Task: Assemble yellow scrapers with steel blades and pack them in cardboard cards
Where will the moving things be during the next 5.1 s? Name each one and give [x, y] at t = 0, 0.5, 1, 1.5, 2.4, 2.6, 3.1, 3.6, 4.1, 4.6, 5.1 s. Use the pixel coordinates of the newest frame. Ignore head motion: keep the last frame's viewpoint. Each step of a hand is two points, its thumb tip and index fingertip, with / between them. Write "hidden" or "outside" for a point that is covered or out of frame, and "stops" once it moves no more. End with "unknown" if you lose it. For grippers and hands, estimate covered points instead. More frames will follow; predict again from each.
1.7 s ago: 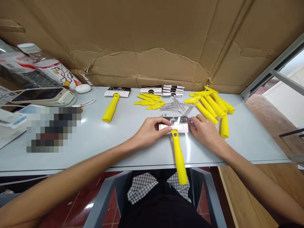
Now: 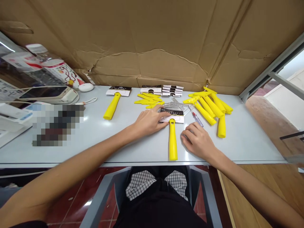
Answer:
yellow scraper in cardboard card: [172, 132] [172, 131] [172, 131] [173, 130] [156, 120] [142, 115] [117, 102] [117, 104] [115, 103] stops
left hand: [168, 122]/[169, 115] [160, 142]/[161, 132] [162, 143]/[164, 130] [163, 143]/[165, 130] [161, 142]/[163, 133] [161, 142]/[160, 133] [161, 142]/[162, 136] [161, 142]/[164, 136] [161, 142]/[161, 131] [155, 117]/[155, 113] [150, 111]/[152, 114]
right hand: [183, 135]/[182, 136] [180, 142]/[179, 128] [181, 139]/[181, 128] [168, 127]/[175, 122] [155, 116]/[156, 117] [141, 110]/[141, 113] [116, 96]/[116, 96] [115, 97]/[118, 96] [157, 85]/[157, 87] [198, 104]/[195, 103] [197, 104]/[197, 104]

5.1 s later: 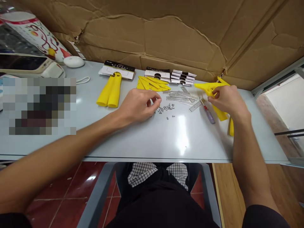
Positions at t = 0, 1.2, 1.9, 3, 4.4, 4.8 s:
yellow scraper handle: [215, 101] [171, 120] [172, 122] [172, 127] [175, 136] [174, 138]
steel blade: [196, 106] [195, 106] [198, 105] [187, 105] [174, 109] [171, 110]
left hand: [159, 101]/[160, 104] [162, 99]/[164, 102] [162, 101]/[165, 104] [165, 104]/[167, 107] [171, 110]/[172, 114] [171, 110]/[172, 115]
right hand: [210, 97]/[210, 97] [200, 100]/[194, 101] [206, 108]/[202, 106] [181, 99]/[184, 102] [176, 106]/[173, 109] [172, 108]/[169, 111]

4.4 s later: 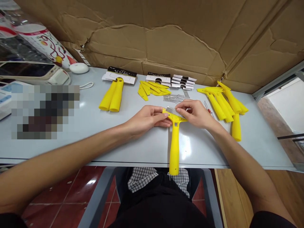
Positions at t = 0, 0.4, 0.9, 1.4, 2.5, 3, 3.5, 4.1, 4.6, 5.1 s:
yellow scraper handle: [175, 141] [174, 143] [169, 135] [169, 134] [178, 122] [178, 124] [177, 126] [177, 128] stops
steel blade: [175, 113] [172, 114] [170, 108] [168, 107] [179, 99] [177, 100] [177, 101] [175, 103] stops
yellow clamp plate: hidden hidden hidden hidden hidden hidden hidden [151, 99] [156, 94] [155, 90]
left hand: [172, 114]/[173, 118] [171, 114]/[173, 119] [163, 106]/[168, 110] [163, 107]/[167, 110] [142, 88]/[147, 87] [149, 97]/[151, 98] unknown
right hand: [176, 110]/[174, 113] [172, 112]/[169, 115] [180, 109]/[182, 115] [177, 110]/[179, 113] [187, 104]/[190, 107] [185, 105]/[188, 108] [184, 106]/[187, 109] [182, 107]/[186, 110] stops

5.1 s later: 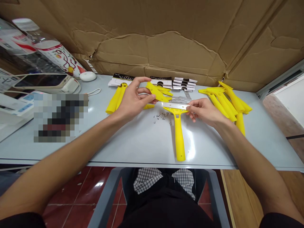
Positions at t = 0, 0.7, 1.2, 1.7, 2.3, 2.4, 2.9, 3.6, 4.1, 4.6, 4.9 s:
steel blade: [175, 106] [178, 106] [176, 105] [179, 106] [179, 106] [179, 106] [181, 109] stops
yellow clamp plate: [157, 93] [159, 95] [159, 94] [165, 100] [174, 108] [174, 108] [175, 107] [177, 110] [175, 108] stops
left hand: [156, 97]/[152, 82] [157, 97]/[154, 86] [156, 96]/[150, 87] [164, 102]/[160, 97] [166, 106]/[165, 106] [166, 106]/[165, 107] [166, 106]/[166, 108] [171, 109]/[169, 110] [169, 110]/[168, 99] [170, 108]/[169, 104] [169, 107]/[169, 105]

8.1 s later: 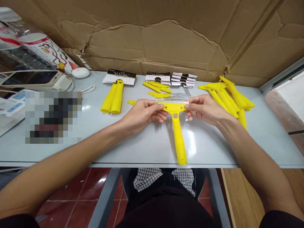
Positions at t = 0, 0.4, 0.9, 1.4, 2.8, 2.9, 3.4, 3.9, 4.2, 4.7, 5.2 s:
yellow scraper handle: [178, 132] [178, 133] [177, 135] [176, 136] [169, 127] [168, 125] [167, 125] [168, 131] [171, 135] [178, 145] [178, 146]
steel blade: [173, 103] [173, 103] [173, 105] [172, 105] [165, 96] [164, 94] [164, 95] [167, 101] [170, 103] [170, 111] [167, 114]
yellow clamp plate: [173, 108] [173, 108] [173, 110] [172, 110] [166, 101] [165, 100] [165, 100] [168, 106] [170, 108] [174, 118] [175, 119]
small steel screw: hidden hidden hidden hidden hidden hidden [180, 116] [186, 109] [187, 103] [172, 113] [169, 117]
left hand: [167, 106]/[166, 111] [166, 108]/[167, 112] [166, 108]/[166, 114] [166, 108]/[166, 116] [159, 98]/[157, 107] [157, 97]/[156, 105] [157, 98]/[156, 105] [160, 102]/[160, 110] [162, 105]/[162, 113] [169, 115]/[169, 124] [172, 116]/[170, 124]
right hand: [180, 110]/[185, 109] [181, 111]/[184, 108] [180, 113]/[183, 108] [179, 114]/[182, 109] [180, 113]/[171, 112] [178, 115]/[168, 114] [183, 116]/[180, 117] [190, 110]/[188, 115] [189, 103]/[187, 107] [173, 113]/[172, 115] [170, 116]/[170, 119]

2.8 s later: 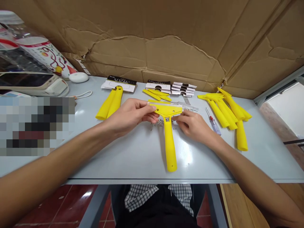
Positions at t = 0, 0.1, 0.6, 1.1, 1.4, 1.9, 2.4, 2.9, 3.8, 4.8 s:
yellow scraper handle: [169, 137] [168, 135] [167, 135] [168, 141] [170, 145] [178, 158] [178, 159] [178, 159] [174, 147] [157, 130]
steel blade: [166, 104] [165, 103] [165, 103] [167, 109] [171, 112] [171, 121] [167, 123] [167, 121] [170, 114] [176, 108]
yellow clamp plate: [166, 110] [166, 108] [165, 109] [168, 115] [170, 117] [174, 128] [176, 129] [174, 129] [171, 119] [173, 112]
small steel screw: hidden hidden [180, 125] [186, 118] [187, 112] [172, 123] [170, 126] [170, 126] [164, 118] [168, 107]
left hand: [159, 107]/[157, 115] [158, 106]/[156, 114] [157, 107]/[157, 114] [160, 111]/[160, 119] [162, 114]/[162, 122] [169, 124]/[169, 134] [172, 125]/[170, 134] [171, 125]/[170, 134] [165, 115]/[165, 123] [166, 125]/[168, 107]
right hand: [180, 122]/[170, 121] [178, 124]/[167, 123] [183, 125]/[180, 126] [190, 119]/[187, 124] [189, 113]/[187, 116] [174, 122]/[173, 124] [171, 126]/[170, 128] [172, 125]/[170, 128] [176, 122]/[181, 123] [177, 121]/[183, 121]

